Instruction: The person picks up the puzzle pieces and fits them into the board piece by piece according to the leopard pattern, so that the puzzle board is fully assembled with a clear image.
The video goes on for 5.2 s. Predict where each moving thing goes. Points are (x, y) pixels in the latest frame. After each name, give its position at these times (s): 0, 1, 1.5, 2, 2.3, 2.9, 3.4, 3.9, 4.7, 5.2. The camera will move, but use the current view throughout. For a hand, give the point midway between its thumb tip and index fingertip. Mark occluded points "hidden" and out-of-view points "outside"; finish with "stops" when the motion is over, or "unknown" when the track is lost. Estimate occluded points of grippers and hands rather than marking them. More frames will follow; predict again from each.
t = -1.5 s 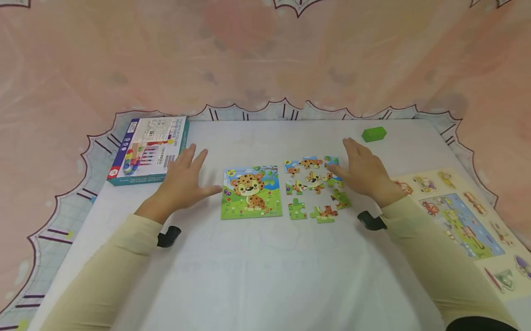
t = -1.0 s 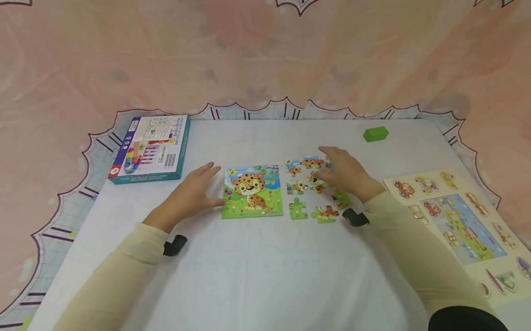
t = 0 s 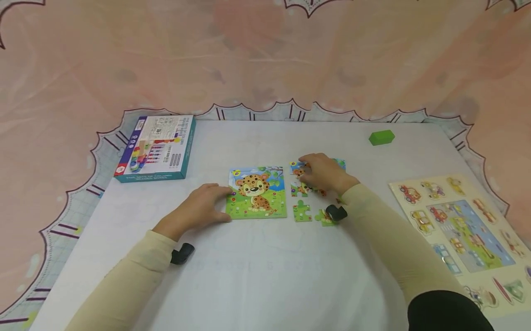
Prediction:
puzzle corner piece with sky, yellow badge and leopard ear: (297, 169) (296, 167) (295, 167) (290, 165) (281, 168) (266, 174) (257, 178) (251, 178) (241, 176) (239, 175)
right hand: (294, 168) (289, 167) (287, 167) (283, 164) (274, 167) (261, 174) (252, 177) (245, 178) (237, 177) (234, 177)

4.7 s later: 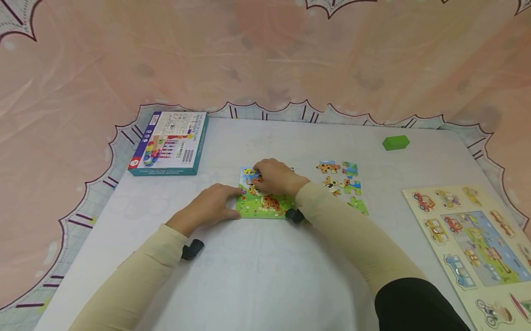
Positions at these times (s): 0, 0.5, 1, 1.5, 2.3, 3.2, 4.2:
right hand: (248, 176) (245, 176) (243, 175) (250, 171) (294, 165) (319, 165) (325, 165)

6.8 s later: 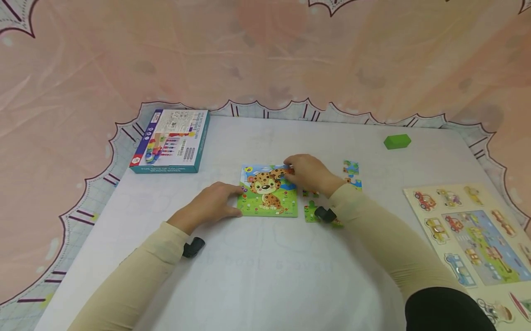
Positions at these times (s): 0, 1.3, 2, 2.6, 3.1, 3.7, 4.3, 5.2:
puzzle piece with spotted leopard forehead: (280, 172) (272, 174) (269, 173) stops
right hand: (279, 170) (268, 173) (265, 174) (264, 173) (263, 173) (285, 166) (312, 165) (339, 168)

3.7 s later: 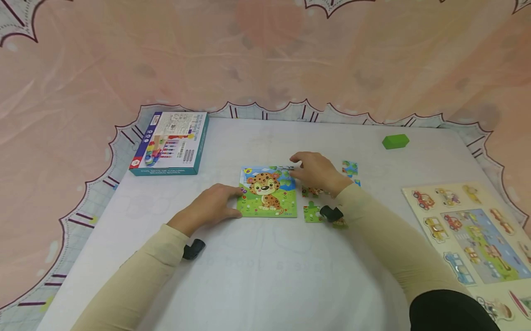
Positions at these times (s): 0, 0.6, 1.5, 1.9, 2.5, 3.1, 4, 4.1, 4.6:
puzzle corner piece with blue sky and leaves: (350, 167) (350, 167) (350, 167) (351, 167) (351, 167) (346, 164) (317, 168) (315, 168) (302, 170)
right hand: (284, 166) (311, 166) (338, 168) (342, 168) (344, 168) (340, 164) (311, 169) (309, 169) (295, 171)

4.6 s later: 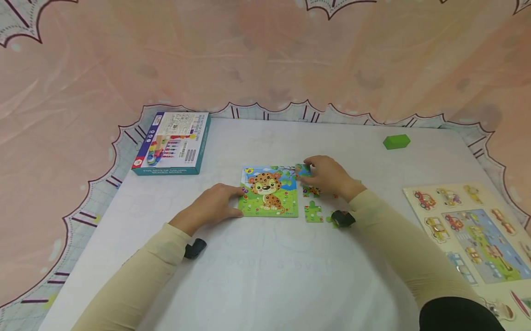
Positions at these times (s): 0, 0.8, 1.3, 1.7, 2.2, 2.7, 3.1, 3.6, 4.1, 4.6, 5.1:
puzzle corner piece with blue sky and leaves: (303, 170) (288, 173) stops
right hand: (297, 171) (280, 174) (278, 175) (277, 175) (278, 175) (275, 176) (275, 176) (291, 173) (304, 181) (308, 188) (309, 188)

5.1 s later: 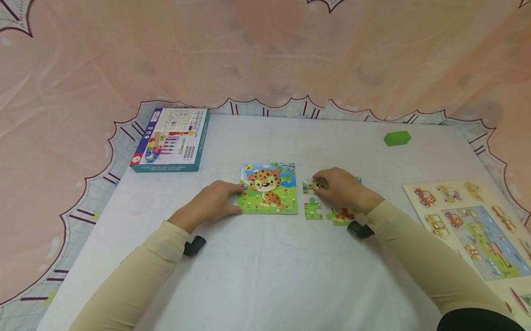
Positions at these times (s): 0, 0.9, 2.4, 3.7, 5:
puzzle edge piece with flowers and leopard cheek: (311, 186) (297, 186) (253, 186) stops
right hand: (309, 185) (294, 184) (254, 184) stops

